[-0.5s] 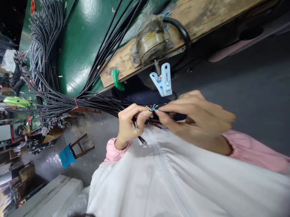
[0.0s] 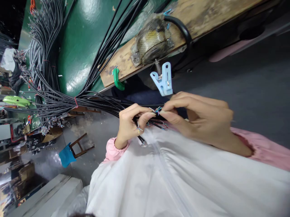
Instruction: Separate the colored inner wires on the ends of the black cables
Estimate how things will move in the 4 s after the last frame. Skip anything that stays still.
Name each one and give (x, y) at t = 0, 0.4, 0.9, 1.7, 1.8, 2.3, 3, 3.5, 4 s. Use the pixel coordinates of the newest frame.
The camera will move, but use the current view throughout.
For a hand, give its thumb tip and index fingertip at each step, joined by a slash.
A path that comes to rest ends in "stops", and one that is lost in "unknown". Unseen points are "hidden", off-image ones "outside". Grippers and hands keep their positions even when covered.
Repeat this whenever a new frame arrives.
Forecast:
left hand: (160, 116)/(154, 117) (160, 113)/(154, 115) (157, 113)/(153, 115) (157, 116)/(152, 116) (158, 116)/(152, 116) (157, 115)/(154, 114) (148, 109)/(149, 114) (152, 111)/(150, 110) (152, 115)/(156, 123)
right hand: (157, 108)/(164, 116) (155, 109)/(160, 116) (151, 108)/(156, 112) (153, 108)/(152, 112) (152, 108)/(151, 112) (155, 107)/(153, 111) (154, 108)/(153, 112) (154, 105)/(152, 112) (160, 101)/(158, 108)

